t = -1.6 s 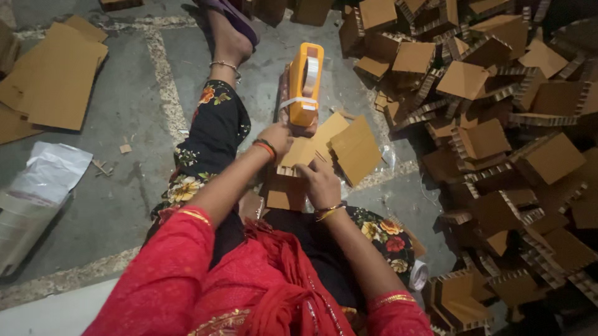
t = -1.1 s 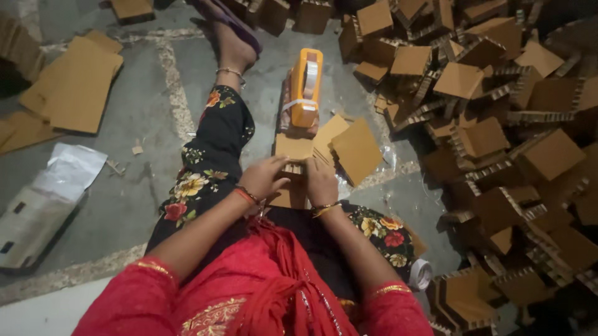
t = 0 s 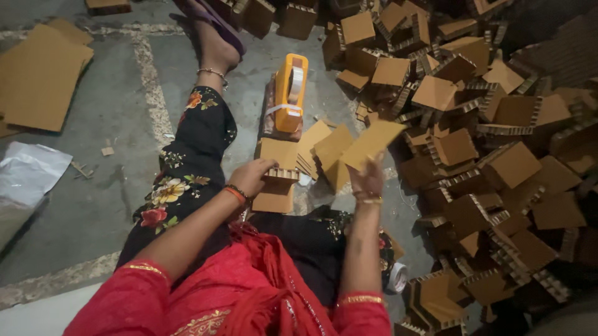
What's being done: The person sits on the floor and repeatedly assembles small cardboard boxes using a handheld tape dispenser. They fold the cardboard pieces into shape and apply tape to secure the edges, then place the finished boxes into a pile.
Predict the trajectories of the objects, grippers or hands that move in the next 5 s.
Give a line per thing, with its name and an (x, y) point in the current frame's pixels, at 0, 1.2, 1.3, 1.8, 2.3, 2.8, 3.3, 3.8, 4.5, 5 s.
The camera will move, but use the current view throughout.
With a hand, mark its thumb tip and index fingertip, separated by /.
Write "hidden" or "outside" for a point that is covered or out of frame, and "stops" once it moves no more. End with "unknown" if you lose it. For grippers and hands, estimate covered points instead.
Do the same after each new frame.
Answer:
honeycomb cardboard corner piece: (278, 186) (281, 175) (284, 168) (277, 164) (281, 162) (288, 175) (277, 153) (280, 168) (283, 168) (285, 171)
thin brown cardboard sheet: (372, 144) (276, 187) (276, 181) (274, 178) (275, 176) hidden hidden hidden hidden hidden
left hand: (262, 179)/(275, 165) (269, 162)/(281, 153) (270, 156)/(284, 147) (274, 146)/(278, 143) (274, 147)/(282, 141) (279, 168)/(284, 163) (265, 155)/(253, 146) (280, 163)/(284, 145) (279, 163)/(285, 148) (274, 163)/(289, 150)
right hand: (377, 155)/(373, 142) (316, 164)/(311, 151) (317, 135)/(316, 128) (298, 151)/(299, 162) (296, 139)/(298, 137) (301, 159)/(299, 162) (283, 172)/(303, 151) (291, 167)/(291, 151) (307, 165)/(304, 167) (301, 150)/(300, 140)

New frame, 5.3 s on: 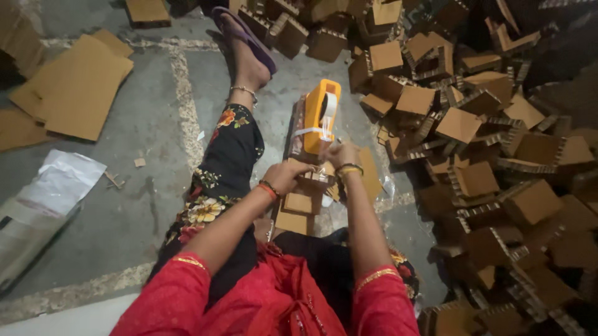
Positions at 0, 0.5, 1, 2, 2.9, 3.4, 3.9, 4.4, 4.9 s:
honeycomb cardboard corner piece: (307, 187) (307, 201) (309, 182) (311, 181) (312, 178) (352, 49) hidden hidden hidden
honeycomb cardboard corner piece: (473, 181) (473, 181) (473, 181) (473, 181) (473, 181) (473, 181) (478, 175) (442, 179) (300, 202)
left hand: (297, 178)/(315, 167) (306, 195)/(313, 192) (306, 176)/(311, 163) (300, 173)/(307, 161) (301, 178)/(305, 163) (280, 181)/(279, 178) (280, 190)/(278, 186) (284, 183)/(283, 179) (288, 181)/(290, 160)
right hand: (325, 153)/(328, 155) (323, 179)/(325, 170) (322, 167)/(324, 163) (316, 181)/(334, 168) (341, 168)/(332, 164) (425, 126)/(413, 123) (445, 181)/(471, 183) (446, 192)/(452, 194) (319, 215)/(325, 205)

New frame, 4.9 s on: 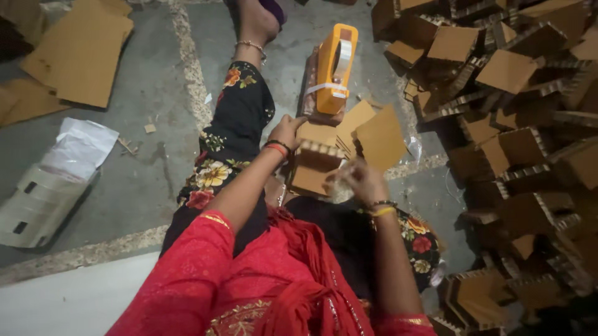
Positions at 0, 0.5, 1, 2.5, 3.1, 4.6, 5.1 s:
honeycomb cardboard corner piece: (316, 164) (311, 175) (315, 166) (316, 159) (317, 151) (324, 162) (314, 127)
thin brown cardboard sheet: (381, 139) (381, 139) (386, 141) (305, 174) (309, 166) hidden hidden
left hand: (304, 142)/(305, 119) (308, 142)/(310, 124) (309, 160)/(315, 145) (306, 159)/(315, 139) (303, 142)/(321, 128) (317, 155)/(330, 152) (304, 131)/(289, 114)
right hand: (336, 177)/(342, 167) (318, 162)/(313, 155) (338, 139)/(353, 116) (319, 165)/(347, 152) (344, 87)/(346, 87) (339, 144)/(340, 138) (332, 136)/(341, 123)

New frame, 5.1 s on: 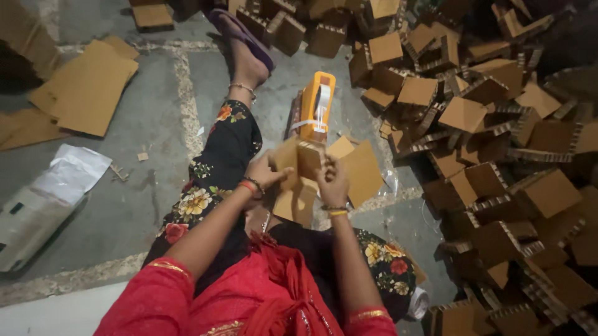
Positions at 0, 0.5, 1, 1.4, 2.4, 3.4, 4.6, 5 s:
honeycomb cardboard corner piece: (299, 162) (301, 183) (302, 180) (304, 182) (298, 186) (304, 183) (305, 202) (334, 244)
left hand: (289, 166)/(276, 151) (298, 180)/(301, 165) (293, 175)/(302, 161) (298, 176)/(306, 163) (302, 184)/(309, 176) (300, 173)/(309, 160) (297, 191)/(304, 181) (286, 195)/(291, 195)
right hand: (315, 172)/(324, 160) (317, 179)/(327, 160) (328, 130)/(330, 139) (324, 185)/(330, 186) (322, 173)/(324, 164) (325, 156)/(320, 162) (318, 179)/(314, 176) (337, 219)/(340, 204)

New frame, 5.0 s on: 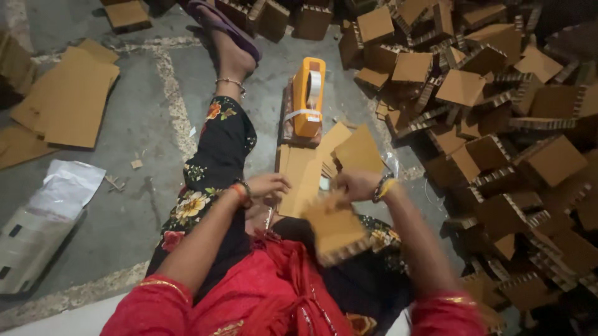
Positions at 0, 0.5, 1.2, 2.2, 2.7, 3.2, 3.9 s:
honeycomb cardboard corner piece: hidden (417, 110) (354, 160) (296, 187) (296, 185) stops
thin brown cardboard sheet: (359, 154) (359, 154) hidden (355, 158) (397, 151) (290, 200) (287, 195)
left hand: (283, 185)/(288, 184) (289, 181)/(285, 158) (285, 174)/(284, 150) (286, 178)/(294, 164) (284, 177)/(294, 163) (285, 180)/(296, 164) (286, 167)/(295, 158)
right hand: (336, 203)/(338, 188) (404, 119)/(414, 114) (381, 162)/(390, 152) (351, 164)/(370, 165) (412, 166)/(396, 144) (297, 186)/(318, 167) (311, 113)/(315, 118)

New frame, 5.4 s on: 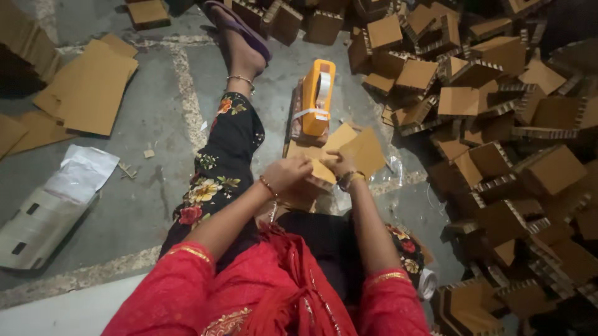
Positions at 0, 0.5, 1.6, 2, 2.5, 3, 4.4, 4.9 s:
honeycomb cardboard corner piece: (309, 184) (307, 145) (309, 166) (308, 169) (309, 169) (314, 163) (307, 167) (306, 164)
left hand: (305, 167)/(309, 164) (295, 168)/(286, 159) (300, 152)/(301, 152) (302, 155)/(303, 155) (300, 155)/(310, 151) (301, 155)/(314, 140) (297, 148)/(301, 133) (295, 149)/(299, 133)
right hand: (321, 159)/(324, 157) (315, 156)/(331, 142) (329, 141)/(325, 147) (325, 170)/(333, 166) (315, 141)/(313, 145) (323, 157)/(324, 142) (320, 164)/(325, 162) (317, 126)/(316, 128)

